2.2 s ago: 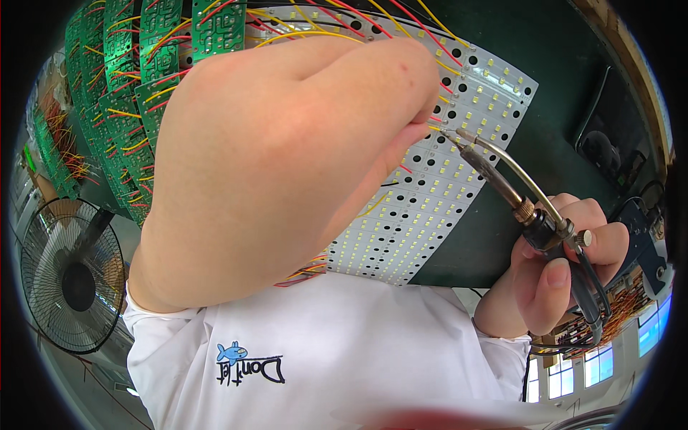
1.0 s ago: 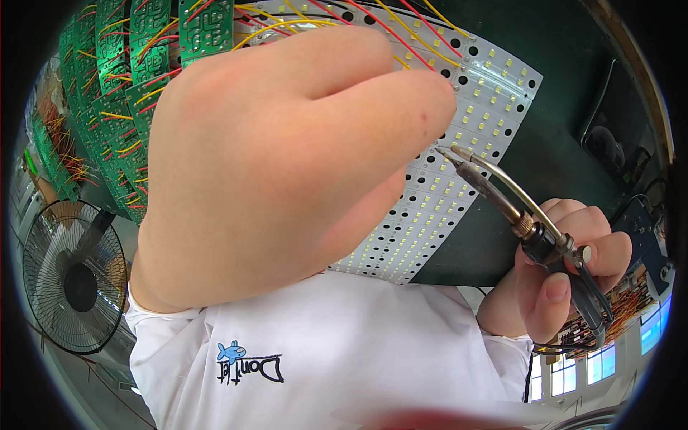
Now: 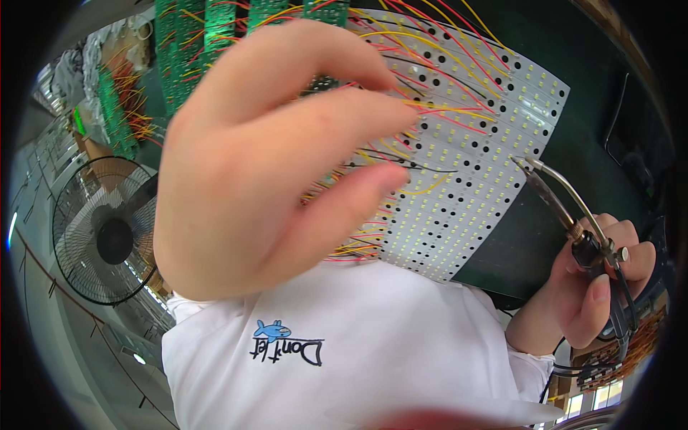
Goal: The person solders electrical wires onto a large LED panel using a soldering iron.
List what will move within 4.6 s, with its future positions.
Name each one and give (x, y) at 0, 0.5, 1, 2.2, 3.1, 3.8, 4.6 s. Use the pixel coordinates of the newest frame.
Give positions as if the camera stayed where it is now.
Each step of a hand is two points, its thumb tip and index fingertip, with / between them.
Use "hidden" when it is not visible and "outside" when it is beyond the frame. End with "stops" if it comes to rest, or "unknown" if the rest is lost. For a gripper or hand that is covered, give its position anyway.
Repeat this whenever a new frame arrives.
soldering iron with solder feed tube: (584, 244) (588, 248) (588, 255) (597, 249) (597, 254) (577, 242) (560, 236)
bunch of red, yellow and black wires: hidden hidden hidden (374, 162) (411, 130) (451, 144) (458, 149)
left hand: (376, 158)/(399, 121) (311, 84)/(285, 78) (307, 41)/(278, 50) (318, 139)/(328, 132) (328, 134)/(334, 125) (397, 121)/(430, 126) (380, 137)/(429, 124)
right hand: (597, 291)/(613, 269) (595, 293)/(611, 274) (594, 300)/(605, 282) (602, 295)/(602, 284) (605, 301)/(611, 276) (592, 276)/(605, 267) (570, 280)/(596, 253)

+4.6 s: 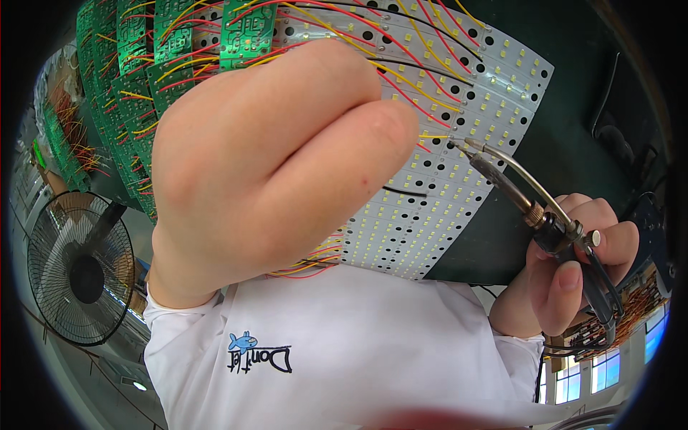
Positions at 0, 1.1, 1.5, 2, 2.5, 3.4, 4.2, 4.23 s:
bunch of red, yellow and black wires: (421, 142) (436, 139) (384, 201) (388, 221) (395, 219) (407, 209) hidden hidden
left hand: (322, 139)/(381, 116) (356, 155)/(386, 134) (336, 184)/(356, 165) (388, 153)/(397, 145) (401, 151)/(406, 138) (406, 160)/(417, 139) (402, 128)/(437, 121) (399, 129)/(433, 121)

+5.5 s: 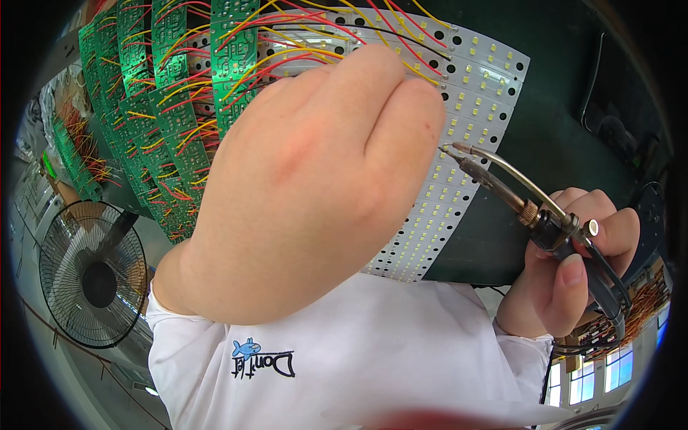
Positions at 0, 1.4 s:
soldering iron with solder feed tube: (544, 228) (535, 248)
left hand: (384, 139)/(399, 129) (397, 142)/(415, 129)
right hand: (568, 268)/(589, 239) (543, 269)/(559, 269)

